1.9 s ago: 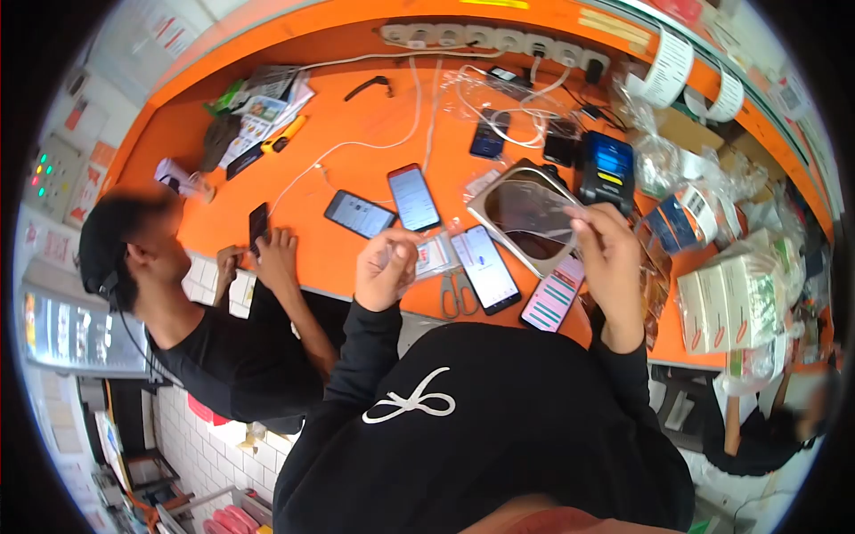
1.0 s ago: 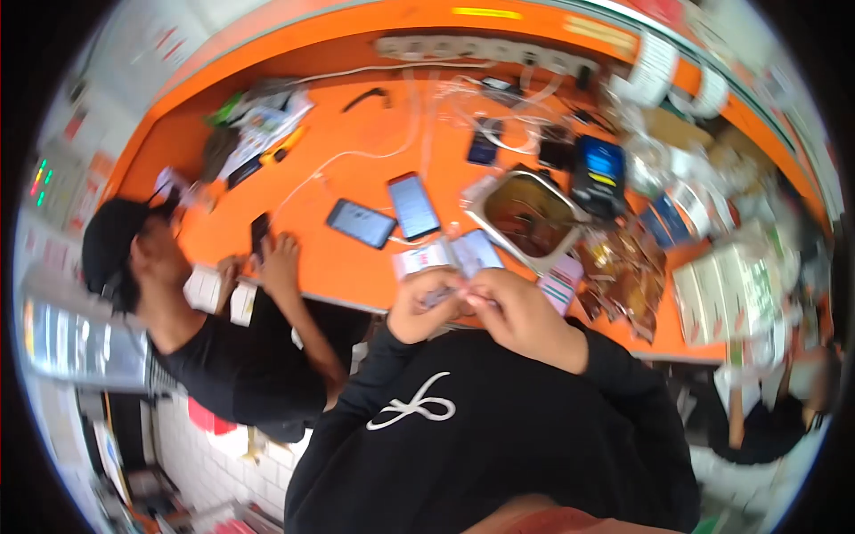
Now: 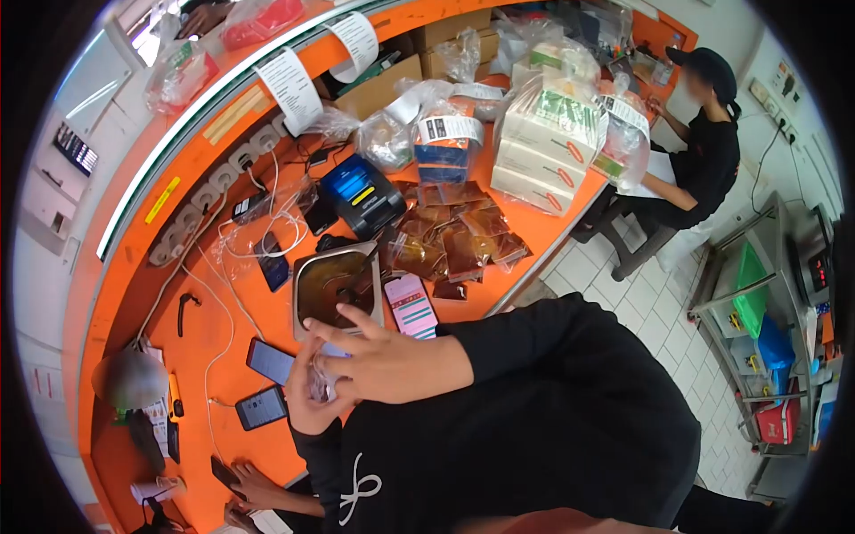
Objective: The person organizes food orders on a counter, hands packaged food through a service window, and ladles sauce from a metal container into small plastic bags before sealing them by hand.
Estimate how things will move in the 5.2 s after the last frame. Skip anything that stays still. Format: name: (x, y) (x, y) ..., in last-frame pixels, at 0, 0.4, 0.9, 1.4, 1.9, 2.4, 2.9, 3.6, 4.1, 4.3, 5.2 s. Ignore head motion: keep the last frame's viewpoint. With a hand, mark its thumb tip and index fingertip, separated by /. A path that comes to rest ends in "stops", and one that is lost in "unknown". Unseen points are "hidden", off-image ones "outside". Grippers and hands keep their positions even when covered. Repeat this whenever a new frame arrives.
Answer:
small clear plastic zip bag: (322, 374) (311, 360) (304, 378) (309, 375) (311, 370) (307, 358) (299, 345) (305, 340) (308, 345) stops
metal ladle with black handle: (363, 275) (363, 275) (363, 275) (363, 275) (363, 275) (366, 265) (343, 293) (387, 298) (367, 282) stops
left hand: (358, 391)/(315, 338) (333, 368)/(310, 327) (304, 380)/(289, 356) (312, 374)/(303, 354) (325, 371)/(310, 350) (317, 349)/(306, 333) (308, 340)/(299, 321) (315, 337)/(304, 318) (315, 342)/(305, 323) (311, 346)/(304, 325) (305, 342)/(299, 322)
right hand: (356, 392)/(360, 381) (342, 365)/(327, 361) (369, 201)/(387, 165) (350, 225)/(357, 164) (351, 224)/(355, 167) (406, 201)/(384, 222) (345, 284)/(340, 287) (389, 278)/(386, 285) (377, 285)/(371, 284) (382, 295)/(375, 298) (378, 281)/(371, 280)

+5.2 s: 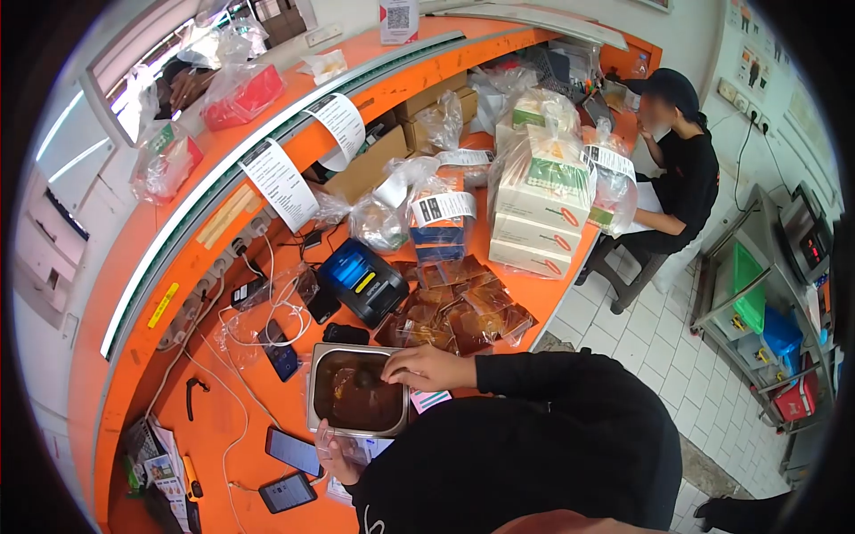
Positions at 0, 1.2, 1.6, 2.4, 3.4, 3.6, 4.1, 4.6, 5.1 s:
small clear plastic zip bag: (337, 446) (334, 442) (342, 444) (333, 459) (292, 441) (293, 424) (294, 408) (307, 398) (304, 400)
metal ladle with black handle: (382, 378) (383, 369) (416, 372) (398, 369) (363, 341) (360, 337) (358, 330) (338, 331) (326, 336)
left hand: (331, 440)/(320, 419) (340, 441)/(326, 419) (357, 439)/(340, 419) (325, 454)/(318, 436) (310, 444)/(274, 415) (313, 425)/(277, 400) (318, 412)/(282, 386) (328, 405)/(300, 377) (325, 407)/(297, 376)
right hand: (396, 382)/(389, 380) (402, 373)/(394, 375) (430, 358)/(425, 361) (437, 337)/(430, 343) (406, 302)/(399, 308) (405, 298)/(397, 304) (408, 293)/(399, 297) (388, 292)/(378, 296) (380, 287)/(367, 294)

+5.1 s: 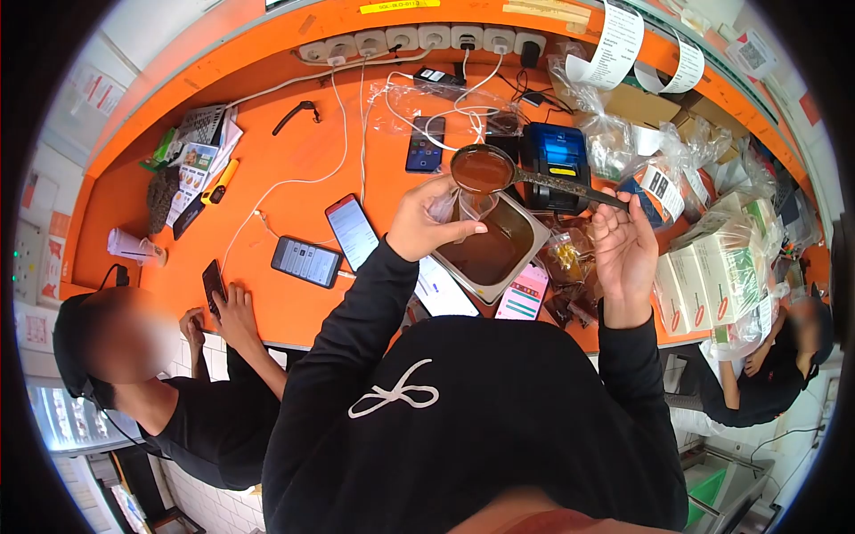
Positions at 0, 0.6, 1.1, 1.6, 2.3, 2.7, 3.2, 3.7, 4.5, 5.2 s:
small clear plastic zip bag: (465, 206) (461, 203) (460, 202) (459, 203) (466, 210) (455, 215) (412, 243) (455, 273) (460, 288) (465, 305)
metal ladle with black handle: (537, 179) (538, 182) (553, 196) (555, 223) (556, 197) (544, 203) (559, 217) hidden hidden hidden
left hand: (480, 231)/(481, 181) (478, 228)/(478, 174) (475, 222)/(470, 172) (474, 222)/(467, 172) (482, 231)/(477, 180) (463, 234)/(459, 187) (416, 235)/(417, 187) (449, 272)/(446, 248) (448, 286)/(429, 277) (451, 301)/(434, 291)
right hand: (638, 203)/(624, 194) (658, 207)/(639, 199) (673, 227)/(649, 215) (659, 278)/(639, 252) (665, 224)/(646, 214) (615, 239)/(606, 234) (555, 242)/(569, 216) (481, 293)/(483, 281) (513, 306)/(516, 301) (517, 318)/(520, 318)

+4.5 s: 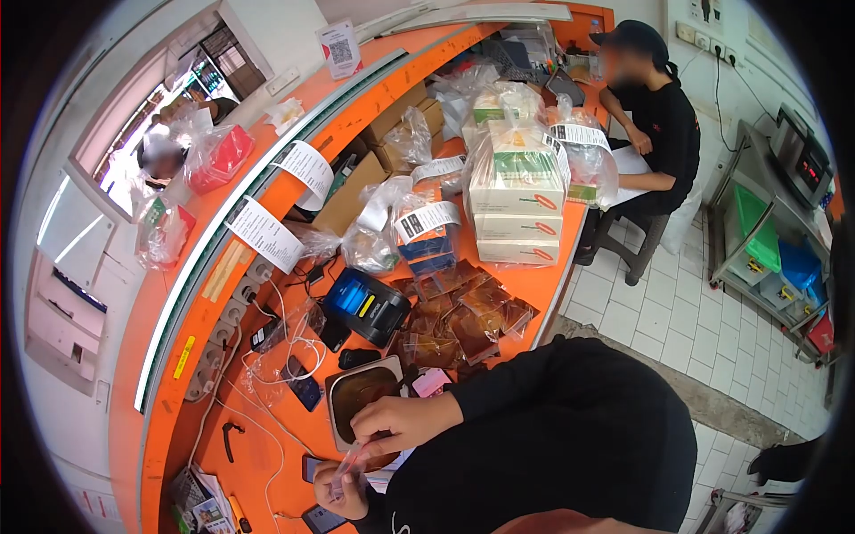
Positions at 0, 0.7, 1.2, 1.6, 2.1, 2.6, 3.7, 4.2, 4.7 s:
small clear plastic zip bag: (347, 470) (356, 476) (356, 477) (359, 475) (398, 443) (570, 227) (619, 145) stops
left hand: (348, 472)/(343, 475) (354, 478)/(349, 480) (363, 475)/(352, 476) (365, 470)/(356, 472) (405, 433)/(396, 438) (566, 232)/(562, 231) (616, 157)/(616, 150) (612, 156)/(611, 152) (606, 160)/(603, 157)
right hand: (369, 455)/(375, 446) (377, 458)/(383, 453) (377, 458)/(377, 454) (380, 462)/(376, 461) (431, 423)/(432, 418) (594, 216)/(590, 212) (631, 145)/(630, 144) stops

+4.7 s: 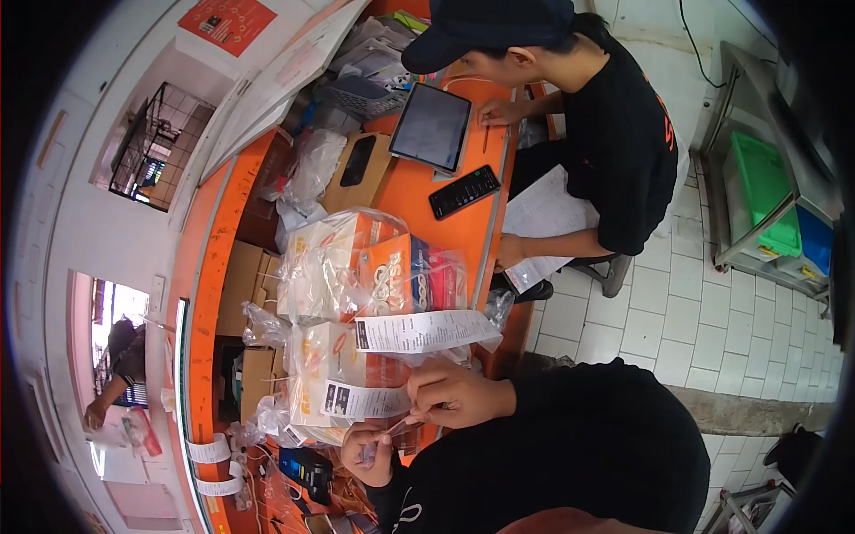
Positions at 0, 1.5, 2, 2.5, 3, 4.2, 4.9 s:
small clear plastic zip bag: (383, 439) (398, 301) (414, 273) (420, 286) (416, 296) (417, 285) (418, 281)
left hand: (389, 434)/(382, 436) (399, 331)/(387, 336) (420, 304)/(411, 309) (450, 315)/(417, 306) (430, 299)/(417, 304) (431, 309)/(420, 314) (433, 308)/(422, 313)
right hand: (417, 419)/(429, 412) (412, 261)/(412, 257) (428, 232)/(429, 228) (428, 264)/(433, 253) (432, 270)/(432, 262) (412, 247)/(413, 238) (415, 244)/(415, 235)

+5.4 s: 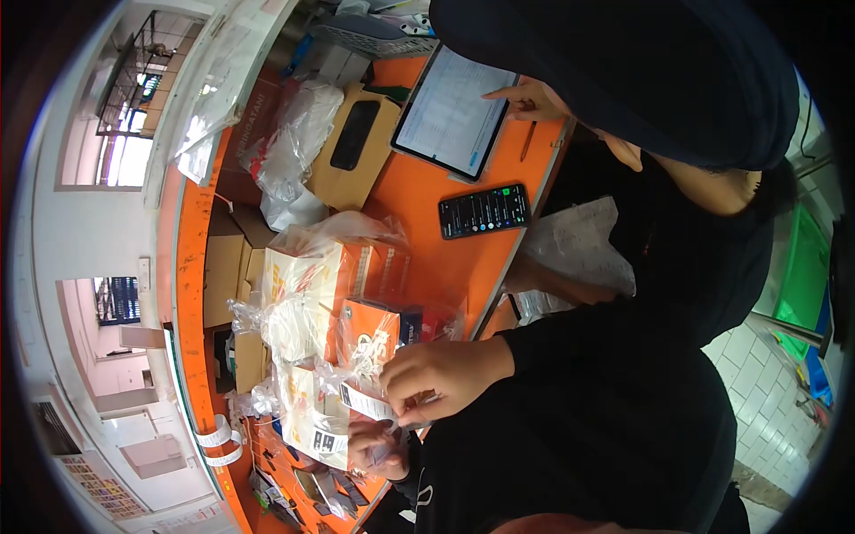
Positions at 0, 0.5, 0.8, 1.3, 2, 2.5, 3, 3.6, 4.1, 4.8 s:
small clear plastic zip bag: (393, 435) (388, 433) (386, 436) (395, 435) (399, 435) (403, 440) (405, 446) (417, 441) (417, 445) (413, 460)
left hand: (401, 453)/(386, 438) (401, 425)/(389, 426) (397, 425)/(389, 422) (413, 425)/(398, 426) (416, 435)/(404, 443) (417, 443)/(407, 450) (413, 450)/(406, 451) (427, 444)/(418, 448) (428, 451)/(419, 453) (414, 486)/(406, 470)
right hand: (407, 420)/(410, 406) (408, 421)/(413, 406) (407, 419)/(406, 407) (414, 425)/(413, 408) (397, 414)/(395, 410) (397, 420)/(404, 405) (426, 443)/(428, 427) (428, 432)/(437, 412) stops

